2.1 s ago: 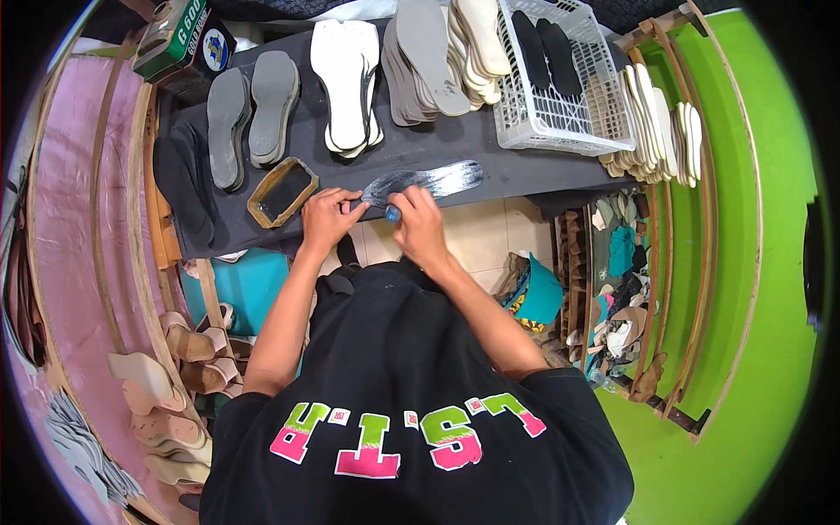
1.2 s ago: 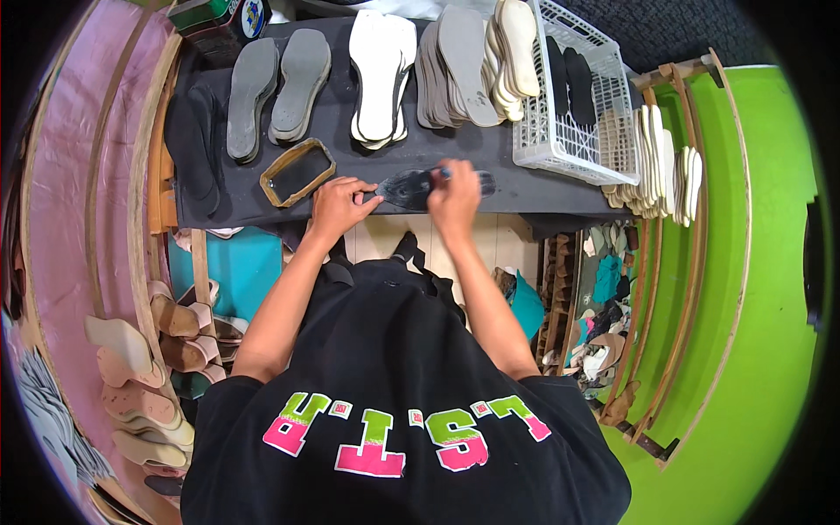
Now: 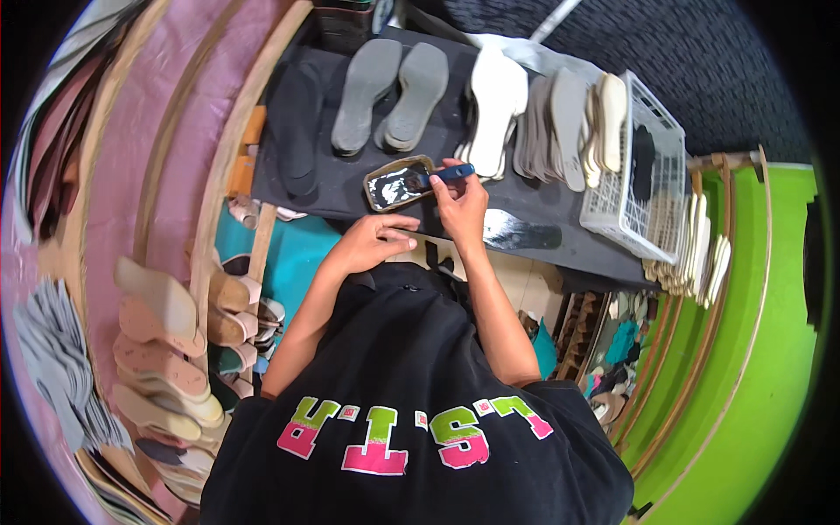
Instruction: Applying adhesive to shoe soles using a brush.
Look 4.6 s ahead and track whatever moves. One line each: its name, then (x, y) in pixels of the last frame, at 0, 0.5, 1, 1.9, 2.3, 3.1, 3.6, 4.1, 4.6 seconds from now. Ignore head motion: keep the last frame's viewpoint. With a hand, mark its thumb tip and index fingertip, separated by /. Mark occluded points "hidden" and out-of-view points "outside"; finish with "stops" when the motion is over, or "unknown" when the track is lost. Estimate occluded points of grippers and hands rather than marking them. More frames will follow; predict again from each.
black insole: (501, 230) (492, 227) (495, 230) (500, 233) (513, 229) (641, 209) (638, 176) (601, 145) (594, 128)
left hand: (409, 241)/(413, 222) (461, 237)/(454, 209) (456, 227)/(437, 202) (447, 235)/(456, 241) (453, 224)/(477, 225) (626, 178)/(627, 171) (632, 135)/(626, 134) (608, 109)/(601, 115) (610, 125)/(576, 108)
right hand: (433, 175)/(443, 164) (539, 221)/(547, 206) (539, 256)/(538, 219) (537, 256)/(536, 223) (545, 262)/(549, 229) (619, 263)/(629, 231) (629, 220)/(626, 200) (604, 171)/(598, 162) (591, 154)/(583, 146)

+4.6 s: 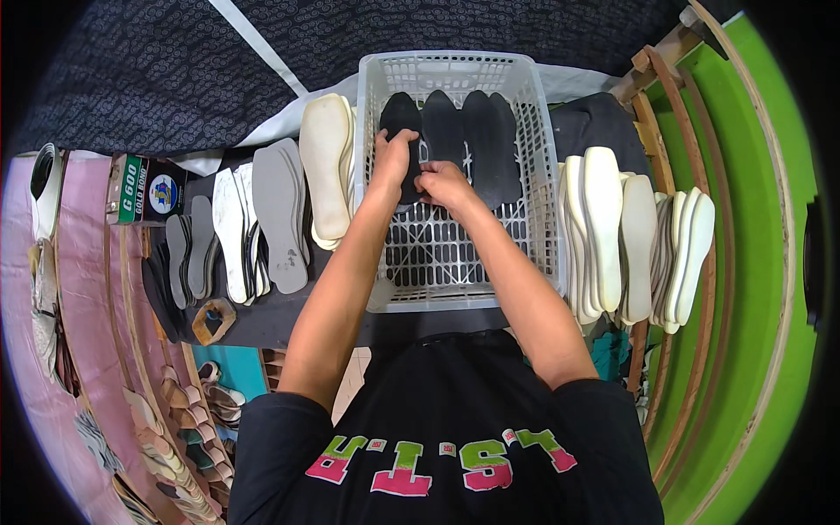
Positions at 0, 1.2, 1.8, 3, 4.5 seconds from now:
black insole: (403, 148) (397, 165) stops
left hand: (415, 132)/(388, 132) (355, 218)/(352, 189) (301, 320)/(294, 299) (212, 351)/(194, 340) (168, 317)/(172, 301)
right hand: (414, 182)/(415, 172) (416, 216)/(413, 190) (325, 320)/(317, 296) (224, 355)/(206, 335) (184, 306)/(184, 290)

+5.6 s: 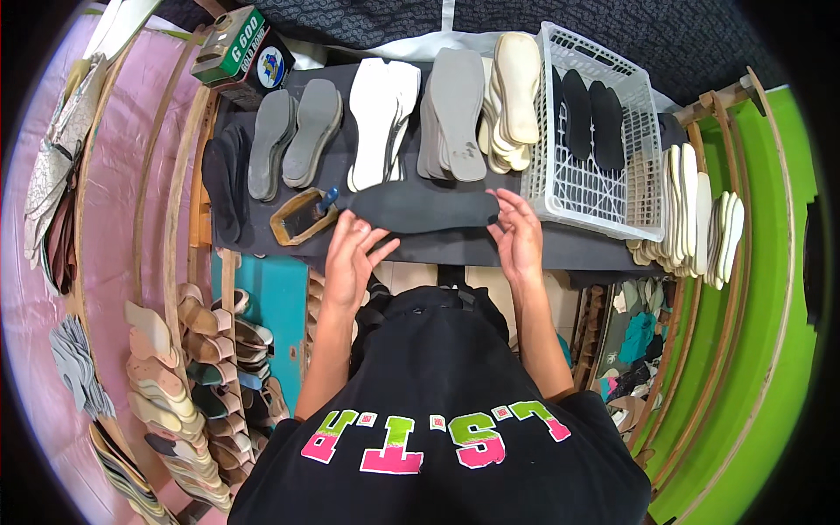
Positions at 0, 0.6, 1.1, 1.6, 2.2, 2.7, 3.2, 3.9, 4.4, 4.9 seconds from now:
blue-handled glue brush: (323, 205) (323, 205) (323, 205) (321, 203) (310, 208) (316, 206) (346, 204) (458, 225) (394, 238) (415, 232)
black insole: (423, 207) (432, 227) (413, 228) (413, 228) (413, 228) (413, 228) (413, 228) (433, 229) stops
left hand: (361, 224)/(367, 207) (370, 229)/(367, 219) (340, 240)/(349, 223) (319, 241)/(285, 204) (316, 240)/(295, 206) (318, 239)/(295, 206) (307, 236)/(275, 209) (390, 242)/(386, 212) (388, 242)/(385, 210) (386, 240)/(390, 217)
right hand: (502, 211)/(499, 190) (479, 242)/(483, 213) (414, 228)/(417, 199) (333, 199)/(337, 191) (328, 202)/(330, 195) (337, 202)/(338, 194) (371, 191)/(370, 188) (454, 221)/(460, 218) (409, 237)/(410, 227) (421, 232)/(427, 229)

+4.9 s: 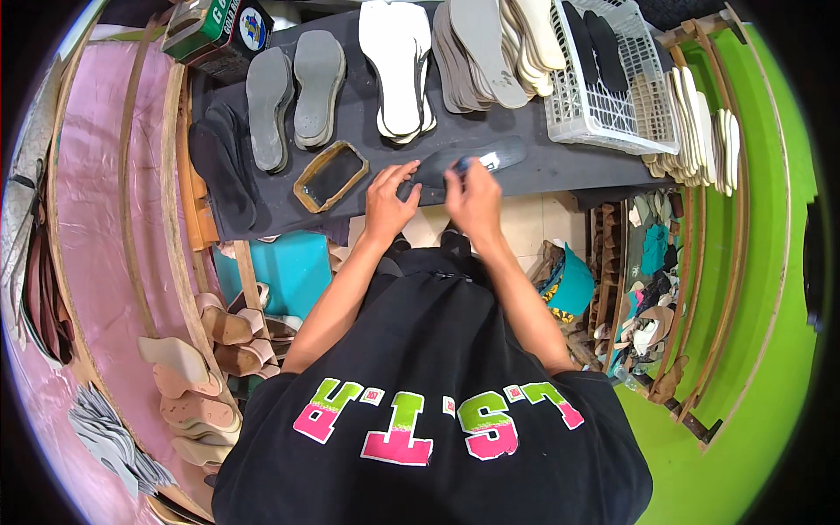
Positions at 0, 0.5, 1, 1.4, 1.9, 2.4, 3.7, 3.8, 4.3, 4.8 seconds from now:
blue-handled glue brush: (461, 168) (455, 170) (452, 172) (433, 173) (424, 153) (426, 157) (412, 154) (415, 150) (459, 141) (488, 147)
left hand: (418, 186)/(418, 161) (416, 182)/(417, 159) (411, 183)/(416, 168) (407, 178)/(412, 163) (405, 178)/(405, 147) (403, 179)/(400, 138) (404, 188)/(401, 141) (404, 187)/(400, 141) (412, 189)/(408, 144) (418, 189)/(412, 147)
right hand: (458, 170)/(464, 165) (449, 172)/(456, 168) (451, 174)/(457, 171) (432, 178)/(434, 170) (422, 163)/(423, 157) (421, 164)/(422, 159) (412, 166)/(408, 156) (413, 164)/(409, 154) (444, 145)/(449, 141) (477, 146)/(484, 143)

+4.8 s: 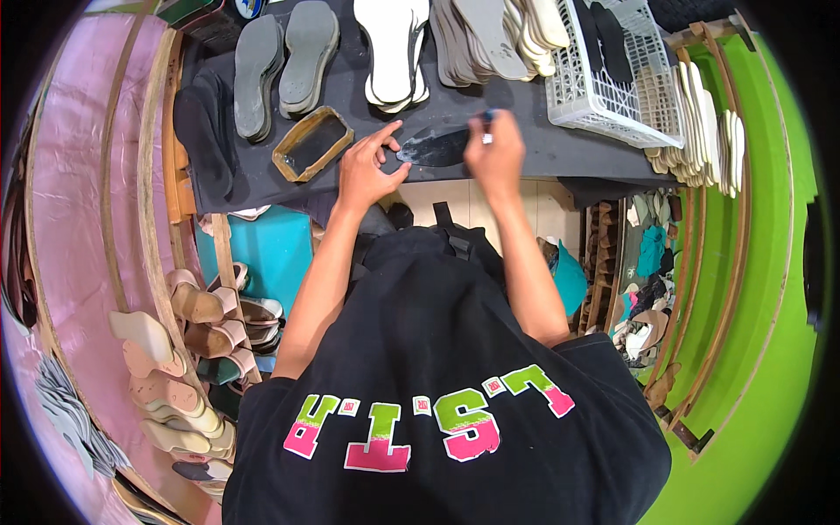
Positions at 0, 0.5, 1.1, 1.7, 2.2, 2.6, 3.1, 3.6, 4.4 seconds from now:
blue-handled glue brush: (483, 123) (451, 108) (443, 139) (478, 142) (510, 129) (529, 128) (544, 120) (507, 131) (538, 122)
right hand: (471, 121)/(478, 118) (446, 117)/(450, 110) (448, 141)/(448, 132) (474, 146)/(479, 138) (502, 131)/(510, 128) (530, 126)/(533, 123) (538, 120)/(543, 116) (499, 132)/(505, 131) (522, 123)/(528, 121)

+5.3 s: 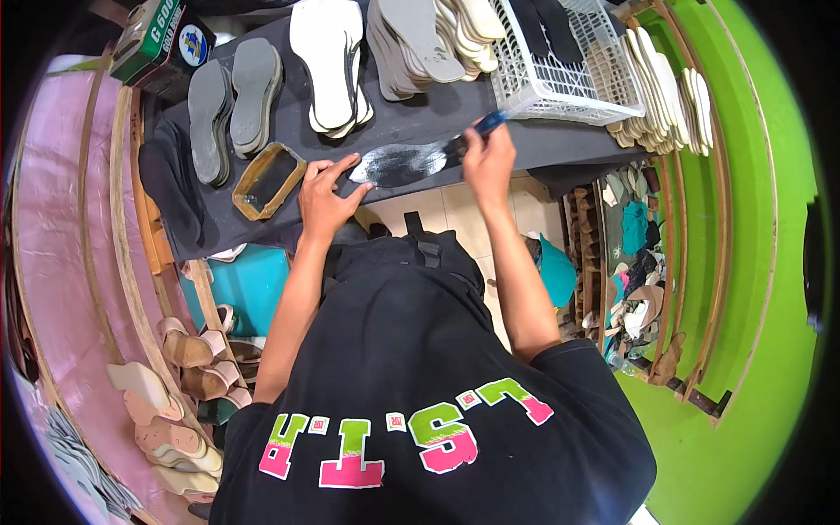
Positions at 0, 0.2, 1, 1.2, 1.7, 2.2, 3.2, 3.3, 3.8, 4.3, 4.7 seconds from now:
blue-handled glue brush: (476, 131) (436, 118) (481, 134) (408, 166) (432, 145) (439, 138) (417, 126) (374, 160) (429, 136) (461, 128) (454, 144)
left hand: (364, 185)/(353, 155) (365, 186)/(354, 156) (365, 186)/(354, 156) (364, 185)/(354, 155) (368, 183)/(353, 146) (365, 186)/(349, 141) (346, 180)/(331, 136) (348, 180)/(334, 135) stops
right hand: (455, 135)/(462, 129) (431, 128)/(440, 121) (485, 132)/(489, 126) (414, 166)/(416, 161) (435, 150)/(434, 137) (441, 145)/(439, 130) (391, 139)/(394, 134) (376, 155)/(379, 149) (412, 136)/(419, 132) (441, 126)/(446, 124) (444, 142)/(450, 138)

